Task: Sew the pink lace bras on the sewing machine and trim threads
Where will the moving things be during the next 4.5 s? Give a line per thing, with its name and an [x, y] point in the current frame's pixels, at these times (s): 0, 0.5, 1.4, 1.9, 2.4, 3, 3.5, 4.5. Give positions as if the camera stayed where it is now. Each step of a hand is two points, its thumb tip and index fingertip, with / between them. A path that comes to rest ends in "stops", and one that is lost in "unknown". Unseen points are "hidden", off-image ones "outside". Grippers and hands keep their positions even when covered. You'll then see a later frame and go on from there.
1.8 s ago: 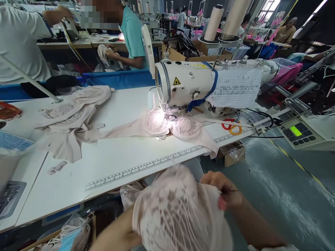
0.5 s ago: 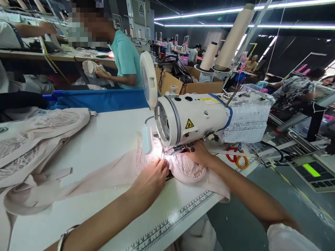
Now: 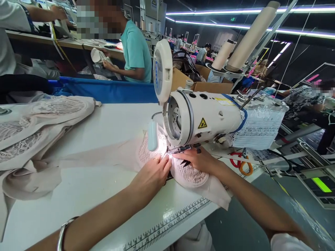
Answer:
pink lace bra: [170, 165] [168, 164] [168, 161] [171, 162] [170, 167] [166, 169] [167, 166] [153, 164]
black thread snips: [185, 162] [183, 165] [180, 161] [180, 153] [181, 165] [181, 165] [180, 165] hidden
left hand: [158, 171]/[167, 165] [154, 162]/[165, 162] [153, 158]/[164, 156] [171, 175]/[170, 160] [160, 171]/[169, 159] [156, 163]/[168, 156] [163, 172]/[172, 159] [160, 174]/[168, 174]
right hand: [189, 157]/[174, 156] [188, 161]/[172, 156] [182, 161]/[180, 159] [182, 155]/[176, 150] [186, 160]/[172, 158] [183, 159]/[171, 157] [179, 160]/[173, 161] [188, 163]/[172, 163]

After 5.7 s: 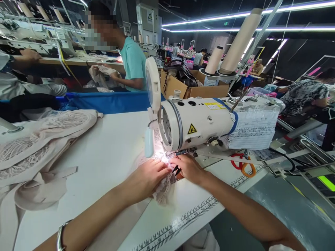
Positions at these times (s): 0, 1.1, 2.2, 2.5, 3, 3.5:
pink lace bra: [159, 171] [159, 167] [150, 164] [146, 160] [146, 159] [141, 150]
black thread snips: [177, 170] [183, 174] [182, 174] [181, 174] [183, 173] [183, 171]
left hand: [162, 177]/[170, 175] [166, 175]/[171, 171] [165, 173]/[166, 165] [165, 173]/[169, 169] [159, 171]/[171, 167] [152, 162]/[166, 161]
right hand: [174, 164]/[171, 167] [183, 168]/[172, 166] [183, 169]/[170, 165] [181, 168]/[170, 164] [183, 168]/[172, 165] [186, 167]/[173, 162]

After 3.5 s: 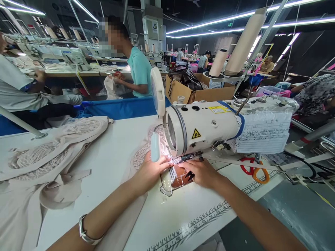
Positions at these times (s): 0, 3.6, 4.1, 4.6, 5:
pink lace bra: [148, 153] [146, 145] stops
pink lace bra: [58, 145] [159, 215] [157, 216] [158, 222] [164, 217]
black thread snips: [189, 175] hidden [160, 249] [177, 237] [184, 217]
left hand: [158, 166]/[172, 165] [140, 206]/[148, 210] [133, 207]/[140, 208] [138, 204]/[144, 205] [103, 181]/[92, 164]

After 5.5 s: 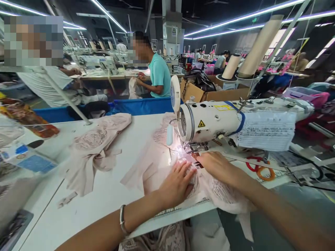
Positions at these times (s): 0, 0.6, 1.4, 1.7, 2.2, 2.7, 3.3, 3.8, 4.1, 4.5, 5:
pink lace bra: [199, 181] [194, 183] [193, 183] [193, 182] [195, 181] [196, 183] [191, 176] [190, 174] [189, 172] [188, 169] [188, 167]
black thread snips: [191, 177] [192, 159] [187, 167] [187, 167] [187, 164] [191, 164] [191, 161] [201, 169] [196, 168] [195, 165] [194, 163]
left hand: [192, 185]/[196, 171] [189, 171]/[186, 160] [187, 171]/[188, 159] [187, 171]/[186, 157] [188, 169]/[186, 156] [183, 177]/[190, 168] [183, 168]/[183, 165] [185, 170]/[186, 168] [186, 170]/[187, 168] [184, 169]/[187, 163] [185, 169]/[186, 161]

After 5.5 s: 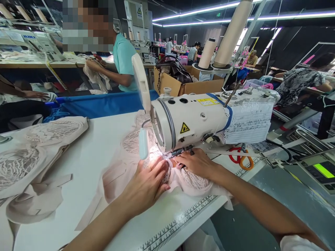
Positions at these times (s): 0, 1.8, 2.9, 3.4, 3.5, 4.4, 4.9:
pink lace bra: [132, 142] hidden hidden outside outside hidden hidden
black thread snips: [181, 166] hidden [137, 178] outside outside outside outside
right hand: [179, 165]/[176, 162] [169, 212]/[166, 219] [120, 178]/[118, 201] outside outside outside outside

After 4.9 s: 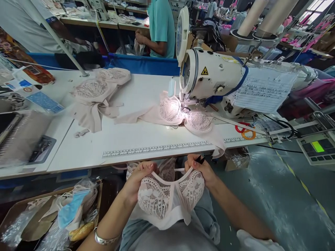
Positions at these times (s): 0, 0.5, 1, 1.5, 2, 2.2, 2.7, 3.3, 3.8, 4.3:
pink lace bra: [172, 197] [171, 203] [190, 185] [186, 178] [180, 185] [177, 180] [173, 174] [182, 186] [183, 180] [185, 179]
black thread snips: [199, 160] [201, 169] [220, 178] [202, 188] [213, 180] [218, 172] [212, 165] [197, 178] [205, 173] [208, 168]
left hand: [155, 165]/[145, 176] [155, 166]/[144, 178] [178, 169]/[180, 168] [183, 177]/[187, 176] [167, 171]/[164, 171] [159, 168]/[156, 168] [155, 166]/[152, 166] [187, 182]/[187, 181] [183, 173]/[182, 180] [183, 174]/[179, 182]
right hand: [192, 162]/[196, 169] [192, 175]/[196, 179] [204, 184]/[205, 190] [194, 178]/[188, 182] [199, 184]/[203, 186] [205, 172]/[206, 175] [201, 161]/[200, 161] [189, 179]/[191, 180] [194, 178]/[195, 174] [195, 169]/[201, 168]

